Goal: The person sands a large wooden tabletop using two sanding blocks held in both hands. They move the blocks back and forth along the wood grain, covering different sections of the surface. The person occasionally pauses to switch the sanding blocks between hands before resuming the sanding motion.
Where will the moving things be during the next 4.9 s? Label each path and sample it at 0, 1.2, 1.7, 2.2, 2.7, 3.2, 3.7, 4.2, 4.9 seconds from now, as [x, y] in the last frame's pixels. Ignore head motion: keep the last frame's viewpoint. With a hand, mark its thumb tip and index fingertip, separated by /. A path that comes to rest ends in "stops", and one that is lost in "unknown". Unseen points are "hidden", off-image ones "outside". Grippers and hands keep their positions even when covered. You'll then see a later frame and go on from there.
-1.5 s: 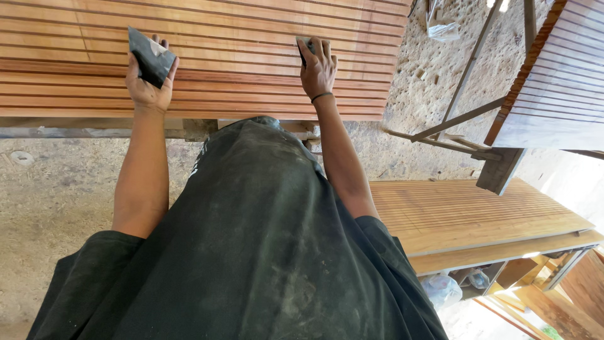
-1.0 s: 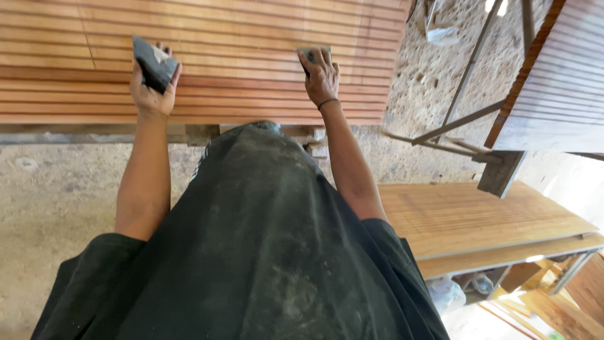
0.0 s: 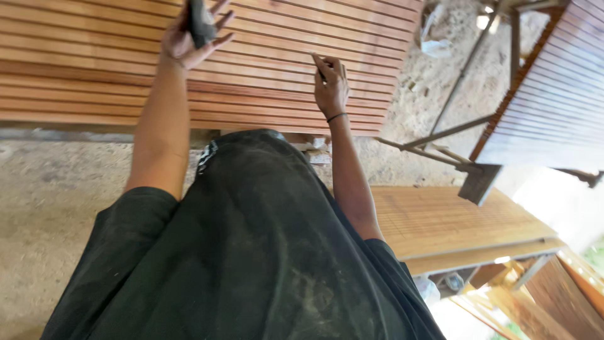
large dark scraper blade with a dab of putty: [200, 21] [221, 46] [223, 47] [221, 52] [221, 50] [218, 51] stops
small dark scraper blade: [322, 68] [335, 76] [306, 71] [317, 65] [324, 63] [333, 68] [313, 59] [317, 50] [324, 61]
left hand: [190, 8]/outside [208, 30]/[234, 28] [210, 31]/[237, 27] [206, 33]/[236, 30] [207, 35]/[236, 32] [204, 35]/[234, 36] [202, 32]/[235, 34] [203, 34]/[232, 35] [200, 29]/[233, 30]
right hand: [320, 78]/[316, 63] [330, 83]/[326, 66] [302, 75]/[303, 60] [313, 73]/[309, 54] [314, 77]/[311, 56] [328, 75]/[329, 58] [309, 65]/[305, 48] [313, 63]/[309, 43] [320, 68]/[311, 51]

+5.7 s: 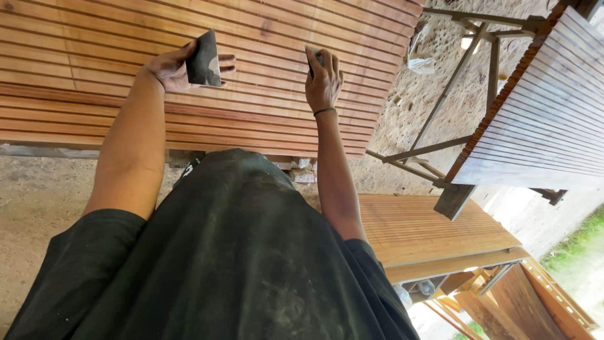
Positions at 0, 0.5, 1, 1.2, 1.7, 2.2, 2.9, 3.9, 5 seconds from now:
large dark scraper blade with a dab of putty: [204, 61] [200, 59] [205, 59] [207, 49] [225, 73] [280, 180] [261, 202] [264, 164] [273, 233]
small dark scraper blade: [314, 60] [318, 65] [332, 66] [326, 55] [313, 104] [319, 256] [356, 255] [357, 225] [345, 297]
left hand: [193, 45]/[224, 45] [188, 39]/[219, 38] [194, 34]/[226, 34] [198, 23]/[227, 23] [214, 48]/[240, 49] [262, 171]/[278, 162] [273, 202]/[277, 172] [253, 162]/[284, 133] [266, 233]/[260, 220]
right hand: [310, 68]/[307, 48] [307, 77]/[303, 55] [329, 73]/[328, 56] [319, 62]/[322, 46] [321, 105]/[319, 83] [318, 261]/[317, 267] [356, 249]/[389, 234] [359, 231]/[368, 217] [324, 293]/[330, 298]

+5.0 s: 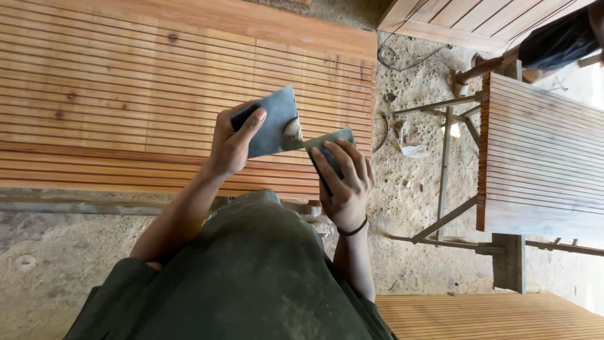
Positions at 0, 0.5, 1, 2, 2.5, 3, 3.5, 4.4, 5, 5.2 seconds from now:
large dark scraper blade with a dab of putty: [270, 124] [265, 130] [203, 113] [233, 136] [232, 133] stops
small dark scraper blade: [330, 154] [312, 163] [323, 151] [327, 130] [328, 128] [325, 123] [321, 123] [327, 121] [314, 123] [321, 113]
left hand: [261, 108]/[263, 124] [251, 121]/[258, 133] [194, 113]/[199, 103] [220, 131]/[234, 128] stops
right hand: [320, 166]/[314, 147] [309, 179]/[296, 163] [326, 152]/[321, 143] [320, 138]/[318, 125] [322, 142]/[317, 128] [323, 130]/[320, 121] [317, 129]/[313, 118] [329, 129]/[320, 119] [312, 126]/[310, 117] [318, 123]/[314, 110]

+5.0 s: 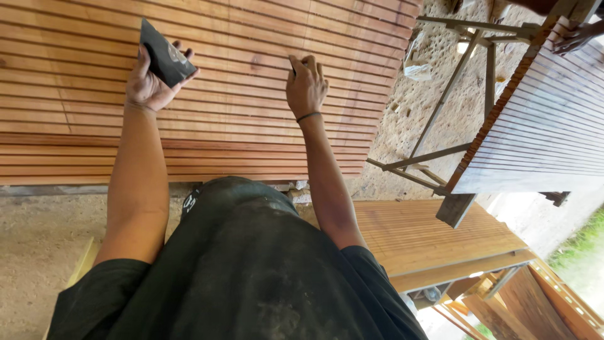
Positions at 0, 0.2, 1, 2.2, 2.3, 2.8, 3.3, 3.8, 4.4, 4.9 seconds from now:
small dark scraper blade: [295, 65] [309, 55] [317, 62] [319, 41] [320, 40] [327, 52] [308, 40] [323, 31] [324, 30] [316, 31]
right hand: [291, 69]/[291, 53] [302, 69]/[301, 47] [308, 77]/[304, 56] [307, 53]/[307, 29] [308, 54]/[307, 30] [325, 50]/[323, 34] [303, 43]/[301, 25] [312, 45]/[311, 21] [323, 37]/[319, 19] [313, 36]/[309, 16]

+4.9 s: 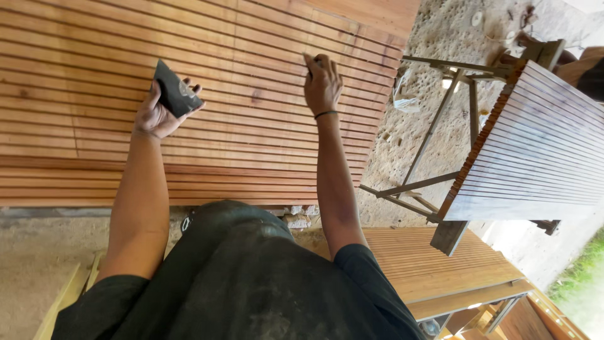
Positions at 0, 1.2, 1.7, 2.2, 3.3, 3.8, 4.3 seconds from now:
small dark scraper blade: [311, 64] [316, 62] [316, 50] [320, 52] [306, 44] [308, 44] [324, 40]
right hand: [309, 69]/[305, 51] [312, 66]/[310, 51] [312, 63]/[309, 42] [309, 65]/[305, 45] [305, 48]/[303, 37] [312, 50]/[305, 39] [319, 51]/[314, 33]

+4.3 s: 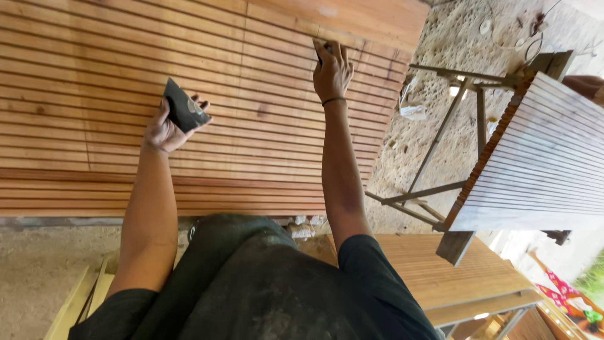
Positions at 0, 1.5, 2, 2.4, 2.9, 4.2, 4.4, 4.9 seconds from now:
large dark scraper blade with a dab of putty: [185, 108] [151, 135] [307, 263] [298, 304] outside [46, 257] [85, 200] [93, 173]
small dark scraper blade: [325, 50] [279, 196] outside outside outside [232, 231] [226, 225] [208, 229]
left hand: [163, 104]/[187, 97] [132, 120]/[145, 122] [286, 251]/[293, 220] [265, 307]/[274, 280] outside [19, 276]/[19, 249] [53, 204]/[67, 177] [63, 168]/[104, 147]
right hand: [320, 61]/[314, 44] [280, 201]/[280, 184] outside outside outside [242, 232]/[229, 211] [232, 224]/[225, 203] [218, 232]/[213, 214]

